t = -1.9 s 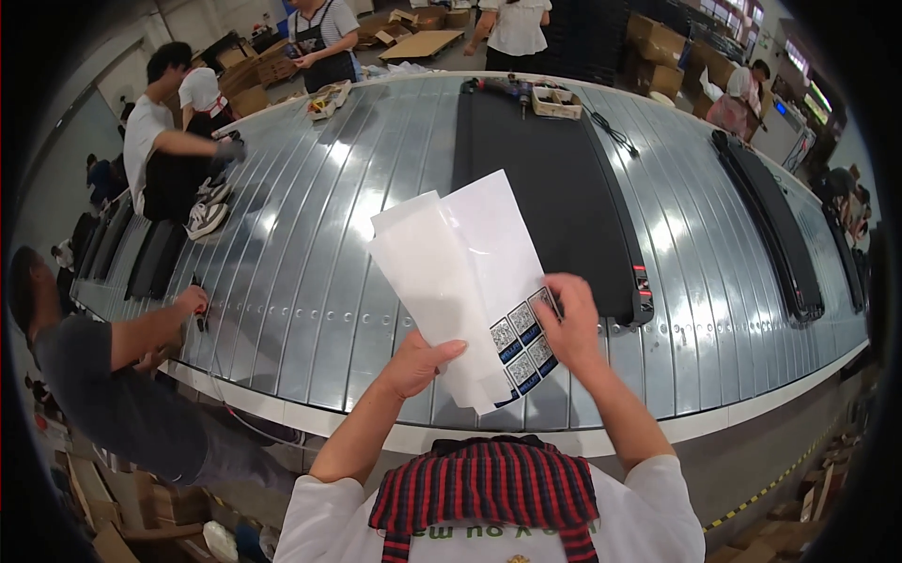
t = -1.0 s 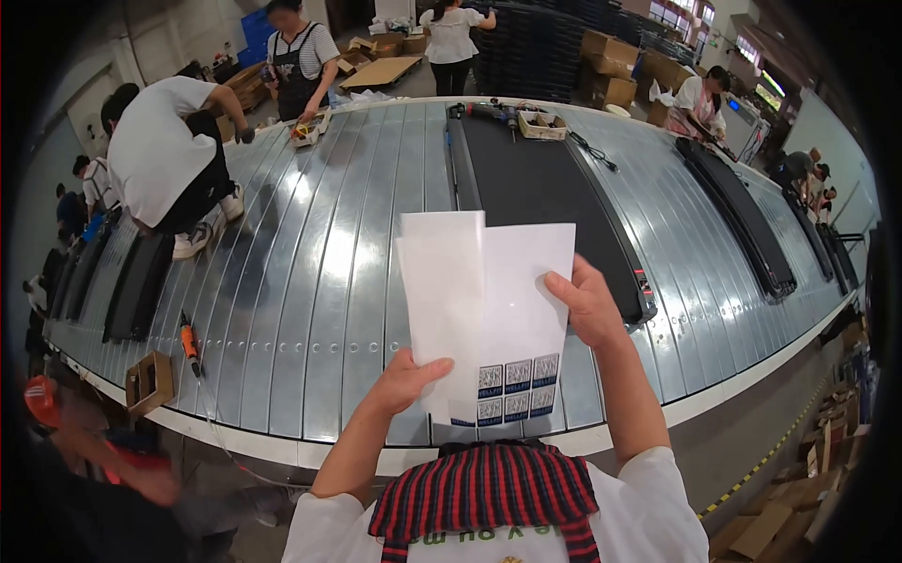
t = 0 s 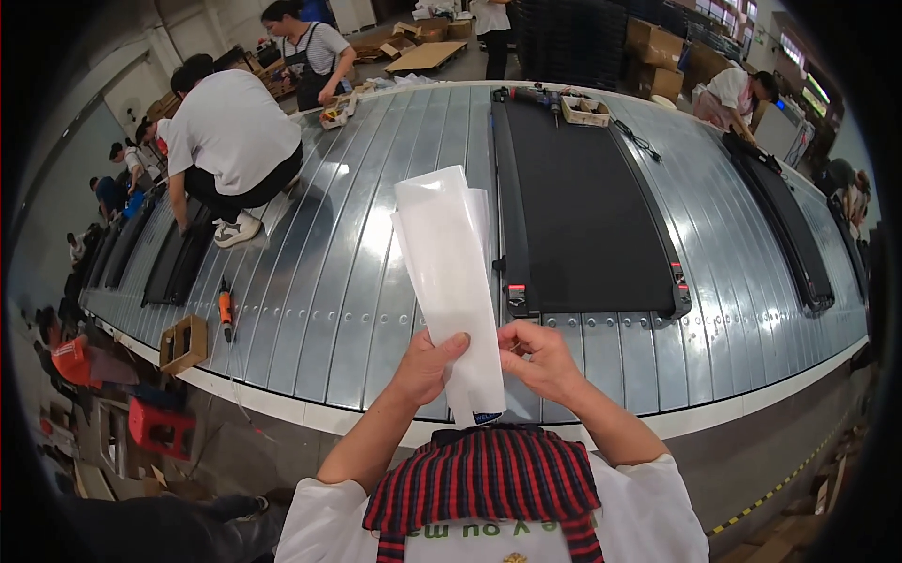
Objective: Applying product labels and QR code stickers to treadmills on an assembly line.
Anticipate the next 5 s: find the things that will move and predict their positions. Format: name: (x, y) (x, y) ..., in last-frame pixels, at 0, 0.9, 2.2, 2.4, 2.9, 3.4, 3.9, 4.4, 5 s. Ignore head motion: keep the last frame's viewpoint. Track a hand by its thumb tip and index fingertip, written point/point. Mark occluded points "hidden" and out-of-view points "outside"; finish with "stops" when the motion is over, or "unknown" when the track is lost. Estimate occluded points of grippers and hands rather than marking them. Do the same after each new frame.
white sheet of QR code stickers: (479, 281) (418, 298) (513, 311) (543, 318) (477, 377) (492, 350) (497, 336) (501, 329) (508, 335)
blank white backing strip: (448, 293) (393, 291) (492, 314) (509, 315) (478, 370) hidden hidden hidden hidden
single QR code sticker: hidden hidden (485, 348) (503, 340) (545, 274) (514, 277) stops
left hand: (465, 337)/(474, 323) (430, 347)/(442, 325) (492, 343)/(489, 340) (507, 343)/(505, 339) (448, 360)/(447, 359) (479, 329)/(480, 331) (487, 321)/(488, 320) (489, 314)/(489, 313) (497, 312)/(497, 312)
right hand: (495, 354)/(493, 346) (460, 348)/(460, 339) (501, 349)/(503, 341) (519, 350)/(521, 342) (556, 279)/(557, 283) (522, 283)/(524, 287) unknown

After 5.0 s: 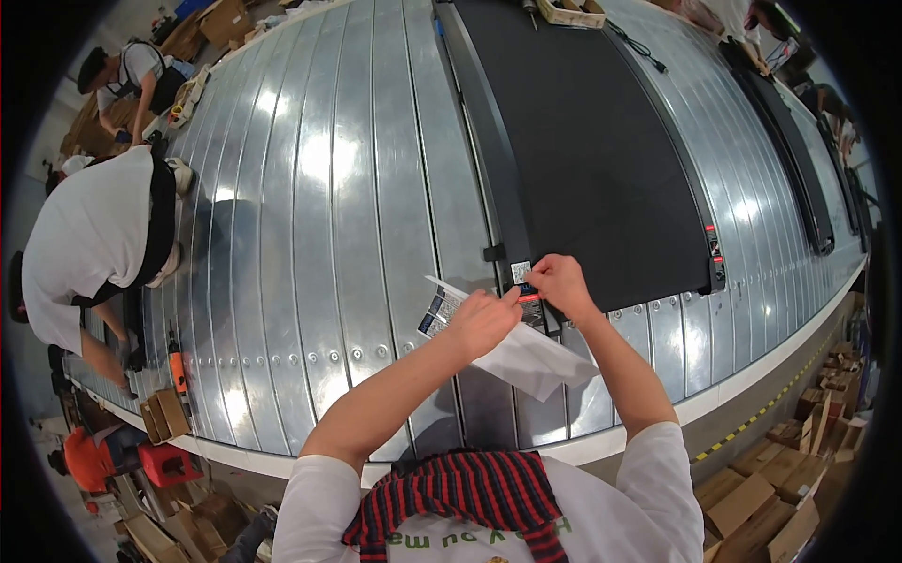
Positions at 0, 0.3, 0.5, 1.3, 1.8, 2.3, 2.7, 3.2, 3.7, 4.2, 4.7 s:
white sheet of QR code stickers: (519, 352) (498, 366) (472, 426) (409, 478) (461, 492) (539, 425) (543, 459) (555, 467) (462, 422) (447, 420) (429, 422)
blank white backing strip: hidden hidden hidden hidden hidden hidden hidden hidden (380, 449) (371, 443) (355, 439)
left hand: (499, 320)/(499, 320) (469, 352)/(471, 347) (426, 417)/(434, 404) (365, 484)/(370, 478) (412, 503)/(414, 493) (497, 475)/(492, 461) (498, 489)/(500, 478) (506, 498)/(511, 482) (439, 481)/(422, 459) (426, 478)/(407, 452) (409, 476)/(392, 451)
right hand: (529, 276)/(533, 274) (521, 292)/(521, 273) (507, 289)/(516, 262) outside unknown

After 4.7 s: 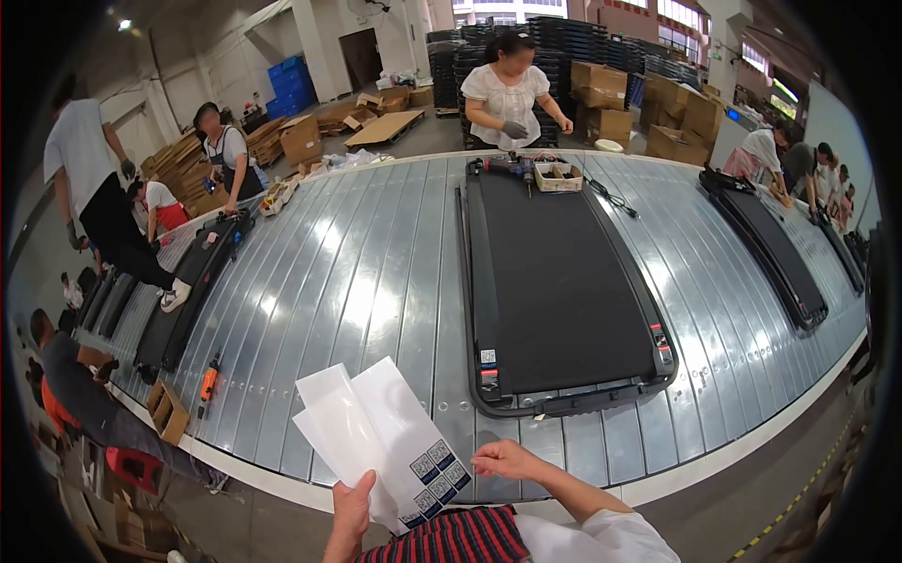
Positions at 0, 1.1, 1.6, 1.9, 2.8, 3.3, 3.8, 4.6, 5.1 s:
white sheet of QR code stickers: (400, 439) (378, 440) (352, 447) (348, 442) (292, 460) (264, 516) (269, 509) (301, 552) outside
blank white backing strip: (342, 434) (325, 431) (311, 444) (299, 433) (264, 473) (244, 524) (257, 515) outside outside
left hand: (372, 475)/(366, 460) (349, 470)/(346, 454) (331, 475)/(329, 460) (322, 469)/(323, 458) (268, 485)/(283, 474) (253, 535)/(260, 525) (259, 541)/(265, 531) outside outside
right hand: (473, 463)/(473, 466) (448, 490)/(448, 499) (476, 506)/(468, 512) (458, 497)/(451, 505) (380, 505)/(365, 508) (318, 509)/(310, 511) (307, 525)/(305, 520) (315, 535)/(315, 538) outside

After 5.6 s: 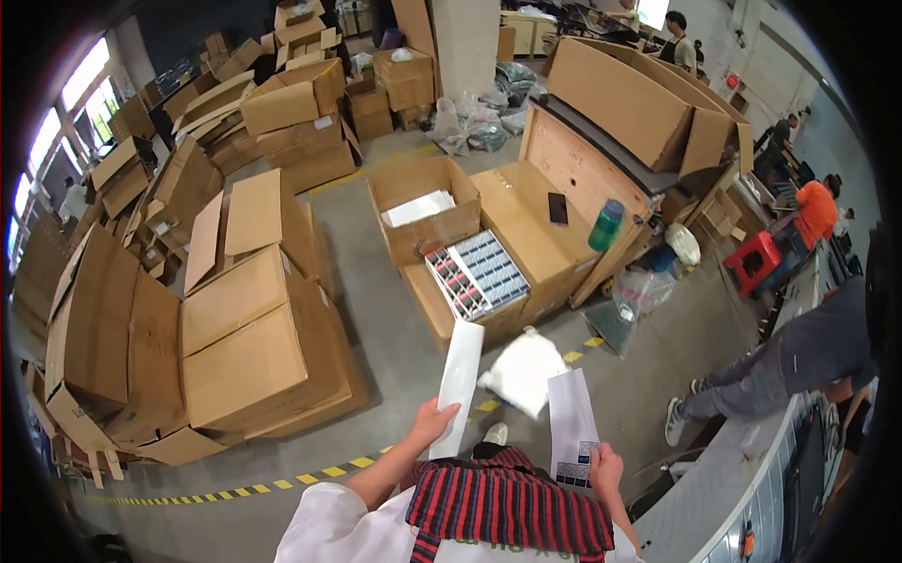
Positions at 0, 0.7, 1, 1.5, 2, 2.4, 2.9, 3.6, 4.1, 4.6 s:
white sheet of QR code stickers: (572, 426) (576, 359) (574, 359) (571, 348) (575, 375) (568, 354) (553, 325) (542, 293) (604, 417) (603, 562)
blank white backing strip: (457, 387) (438, 194) (428, 223) (428, 223) (428, 223) (428, 223) (428, 223) (428, 223) hidden hidden
strip of red and black labels: (457, 283) (457, 283) (457, 283) (457, 283) (457, 283) (453, 284) (452, 278) (565, 268) (629, 429) outside
left hand: (457, 406)/(456, 402) (421, 203)/(418, 207) (413, 223)/(407, 209) (466, 315)/(465, 297) (470, 327)/(466, 305) (460, 308)/(458, 311) (458, 298)/(454, 300) (542, 341)/(543, 338) (550, 480)/(555, 477) (618, 546)/(623, 547)
right hand: (593, 449)/(595, 450) (598, 388)/(602, 396) (592, 384)/(596, 391) (587, 364)/(585, 368) (594, 393)/(590, 395) (589, 373)/(584, 377) (571, 345)/(568, 346) (583, 318)/(569, 318) (580, 484)/(578, 480) outside

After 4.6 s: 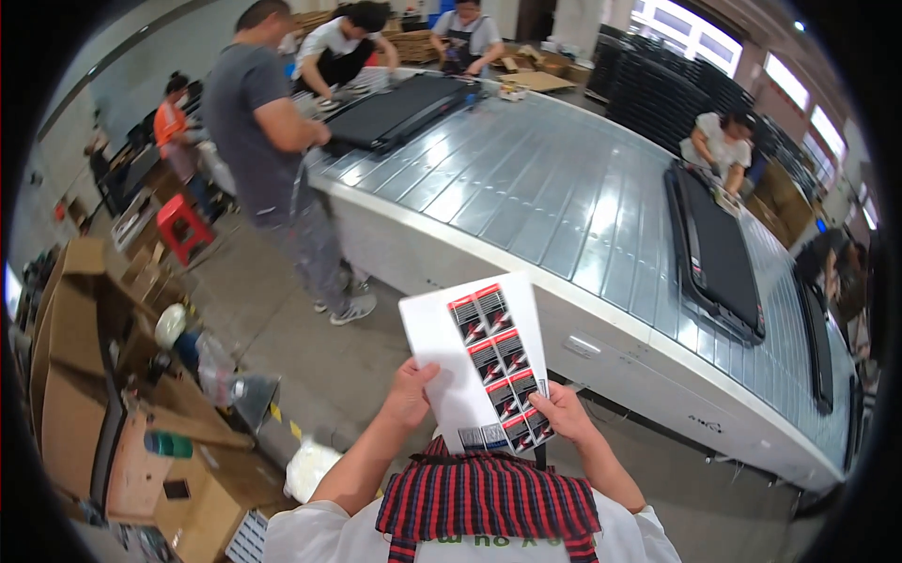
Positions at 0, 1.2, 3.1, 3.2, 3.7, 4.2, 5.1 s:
white sheet of QR code stickers: (462, 366) (607, 294) (530, 218) (510, 219) (481, 270) (413, 344) (248, 451)
strip of red and black labels: (500, 369) (607, 326) (560, 226) (547, 223) (518, 270) (465, 338) hidden
left hand: (438, 364)/(438, 352) (586, 304)/(584, 291) (527, 225)/(524, 225) (508, 226)/(506, 227) (477, 283)/(475, 278) (420, 359)/(416, 351) (258, 442)/(262, 441)
right hand: (533, 397)/(524, 393) (628, 362)/(629, 352) (560, 230)/(559, 227) (550, 227)/(547, 227) (515, 268)/(511, 264) (446, 313)/(442, 301) (263, 431)/(259, 431)

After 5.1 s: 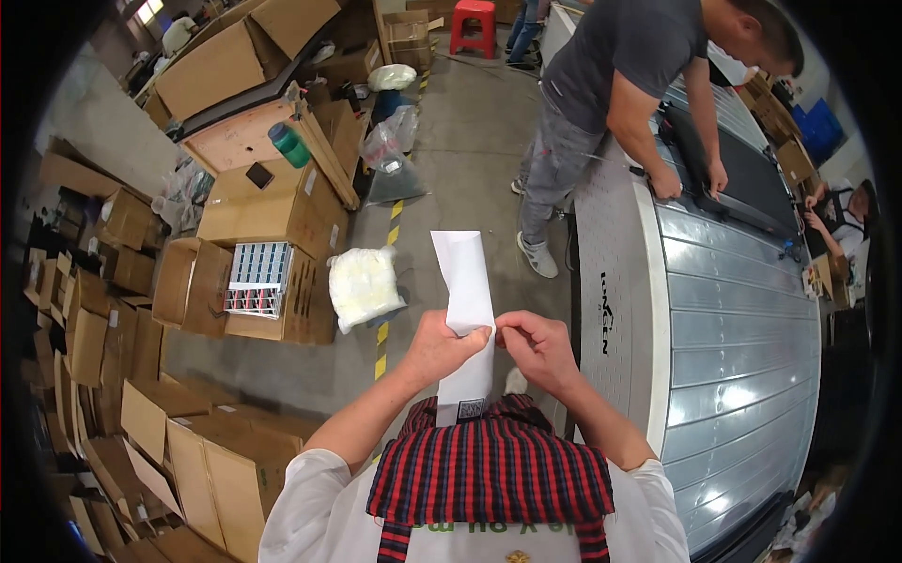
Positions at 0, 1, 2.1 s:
white sheet of QR code stickers: (465, 321) (433, 258) (316, 314)
strip of red and black labels: hidden (492, 297) (357, 314)
single red and black label: hidden (456, 253) (336, 366)
left hand: (486, 331)/(485, 326) (444, 290)/(431, 276) (329, 333)/(327, 336)
right hand: (503, 332)/(498, 324) (467, 269)/(459, 278) (440, 261)/(432, 257)

